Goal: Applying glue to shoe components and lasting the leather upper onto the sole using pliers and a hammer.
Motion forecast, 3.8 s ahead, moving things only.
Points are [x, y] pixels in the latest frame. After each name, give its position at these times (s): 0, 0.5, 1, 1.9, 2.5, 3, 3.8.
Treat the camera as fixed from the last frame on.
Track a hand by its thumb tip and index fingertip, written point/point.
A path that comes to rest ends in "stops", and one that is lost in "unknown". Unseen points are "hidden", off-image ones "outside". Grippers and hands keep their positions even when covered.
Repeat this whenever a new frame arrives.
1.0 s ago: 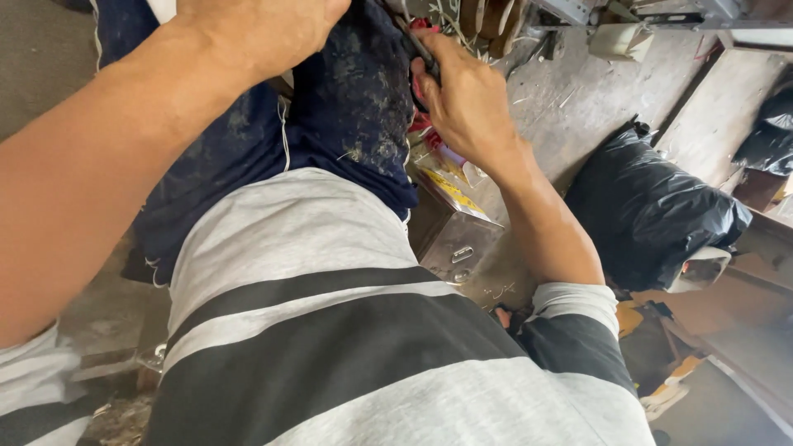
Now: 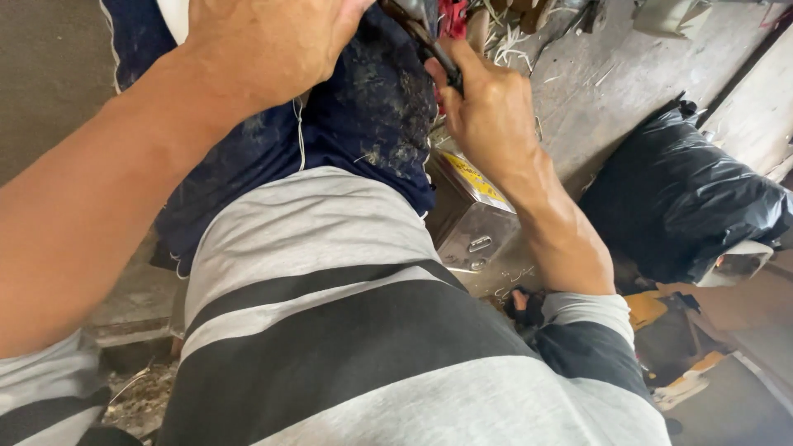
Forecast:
dark metal pliers: [436, 50] [391, 106] [395, 169] stops
cobbler's hammer: hidden hidden hidden [495, 7] [510, 6] [503, 4] outside
right hand: [437, 69]/[441, 54] [401, 122]/[398, 119] outside [454, 31]/[463, 6] [458, 14]/outside [459, 10]/[451, 33] [436, 1]/outside

